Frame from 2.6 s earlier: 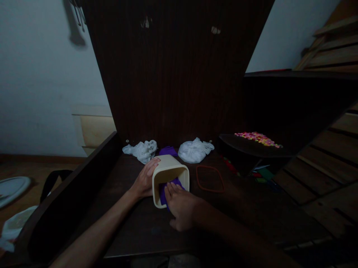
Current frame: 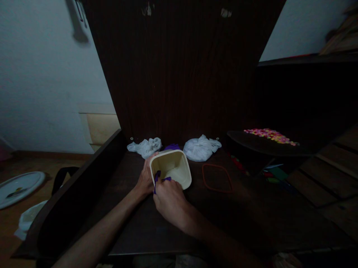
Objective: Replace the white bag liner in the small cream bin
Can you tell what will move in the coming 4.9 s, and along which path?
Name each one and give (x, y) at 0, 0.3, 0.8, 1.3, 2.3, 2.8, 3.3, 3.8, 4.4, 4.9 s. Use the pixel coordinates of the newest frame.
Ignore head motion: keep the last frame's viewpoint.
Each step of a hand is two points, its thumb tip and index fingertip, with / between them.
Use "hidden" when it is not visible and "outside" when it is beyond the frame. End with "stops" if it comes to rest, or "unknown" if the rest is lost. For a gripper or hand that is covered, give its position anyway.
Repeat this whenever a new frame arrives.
small cream bin: (169, 170) (172, 162) (170, 170) (177, 176) (173, 173) stops
purple cloth: (161, 181) (170, 182) (182, 179) (171, 184) (175, 175) (170, 185) (171, 178) (171, 183) (171, 191) (169, 191)
left hand: (162, 173)/(157, 157) (165, 172)/(156, 156) (167, 183)/(157, 155) (171, 186)/(167, 163) (170, 182)/(162, 159) stops
right hand: (158, 192)/(156, 185) (170, 192)/(162, 177) (179, 185)/(176, 184) (179, 209)/(174, 190) (151, 215)/(159, 177) (156, 234)/(161, 183) (157, 222)/(160, 180) (151, 220)/(156, 191) (171, 252)/(166, 190) (158, 218)/(163, 188)

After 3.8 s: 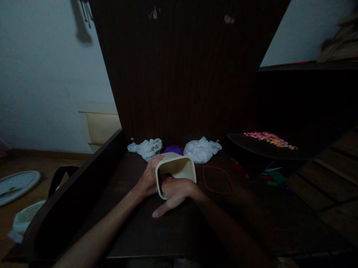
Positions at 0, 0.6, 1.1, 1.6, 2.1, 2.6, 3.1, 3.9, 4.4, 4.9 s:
purple cloth: (172, 184) (172, 192) (170, 192) (167, 192) (161, 184) (173, 183) (173, 185) (176, 180) (177, 175) (173, 193)
left hand: (168, 182)/(163, 160) (169, 185)/(164, 160) (169, 185)/(164, 161) (167, 182)/(164, 162) (161, 175)/(156, 162) (171, 181)/(159, 156) (169, 181)/(160, 158) (169, 183)/(165, 161) stops
right hand: (152, 222)/(156, 192) (172, 255)/(166, 191) (158, 219)/(163, 189) (152, 224)/(159, 197) (161, 202)/(153, 186) (175, 193)/(166, 180) (178, 194)/(170, 187) (178, 203)/(173, 182) (160, 218)/(163, 180) (160, 232)/(161, 192)

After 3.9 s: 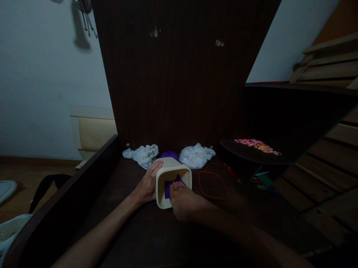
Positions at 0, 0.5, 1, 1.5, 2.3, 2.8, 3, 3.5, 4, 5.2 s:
small cream bin: (173, 182) (176, 176) (176, 176) (174, 177) (177, 175) (177, 167) (176, 166) (176, 168) (171, 161) (170, 164)
purple cloth: (173, 187) (174, 181) (171, 200) (170, 182) (168, 184) (167, 186) (162, 194) (167, 171) (170, 153) (174, 150)
white plastic bag: (143, 156) (143, 156) (143, 156) (143, 156) (143, 156) (143, 156) (143, 156) (143, 156) (143, 156) (156, 142)
left hand: (167, 189)/(163, 167) (168, 188)/(163, 166) (166, 188)/(162, 166) (166, 185)/(161, 166) (162, 183)/(161, 167) (162, 182)/(159, 165) (163, 183)/(158, 163) (168, 197)/(165, 166) (170, 207)/(163, 164) (171, 210)/(162, 162)
right hand: (175, 210)/(170, 188) (158, 227)/(160, 187) (158, 242)/(158, 200) (153, 227)/(160, 202) unknown

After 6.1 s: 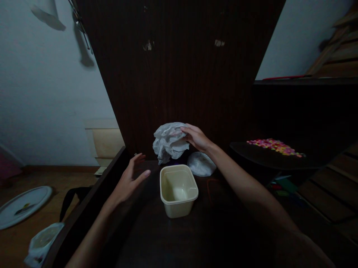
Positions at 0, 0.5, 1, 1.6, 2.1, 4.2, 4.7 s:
white plastic bag: (171, 142) (166, 146) (159, 148) (173, 171) (172, 196) (170, 203) (169, 207)
left hand: (149, 169)/(143, 153) (137, 138)/(138, 137) (124, 116)/(135, 125) (178, 197)/(182, 184) (177, 223)/(196, 196) (182, 214)/(156, 171) (166, 165)/(173, 160)
right hand: (178, 128)/(180, 130) (188, 123)/(193, 127) (190, 139)/(194, 135) (207, 147)/(203, 146) (181, 178)/(171, 183) unknown

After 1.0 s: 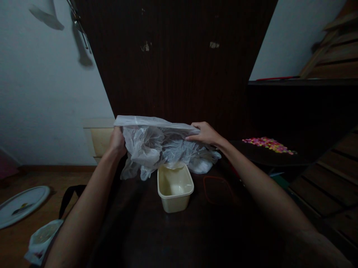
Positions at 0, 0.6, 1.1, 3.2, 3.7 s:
white plastic bag: (157, 145) (170, 167) (168, 190) (167, 198) (166, 201)
left hand: (122, 115)/(134, 124) (174, 191)/(178, 179) (173, 216)/(191, 191) (178, 209)/(154, 169) (163, 162)/(171, 158)
right hand: (186, 137)/(191, 134) (203, 145)/(200, 144) (177, 174)/(168, 179) unknown

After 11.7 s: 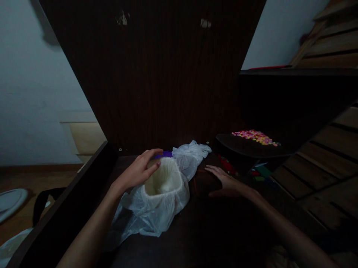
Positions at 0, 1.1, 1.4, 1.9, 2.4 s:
white plastic bag: (155, 203) (152, 204) (146, 208) (147, 208) (150, 208)
red bin rim ring: (208, 183) (217, 174) (173, 178) (161, 177) (162, 177)
left hand: (160, 162)/(164, 153) (147, 192)/(144, 165) (142, 197)/(137, 162) (149, 197)/(145, 161) (151, 199)/(147, 163)
right hand: (209, 195)/(203, 169) (218, 194)/(211, 159) (180, 206)/(168, 158) (165, 202)/(158, 158) (177, 194)/(168, 156)

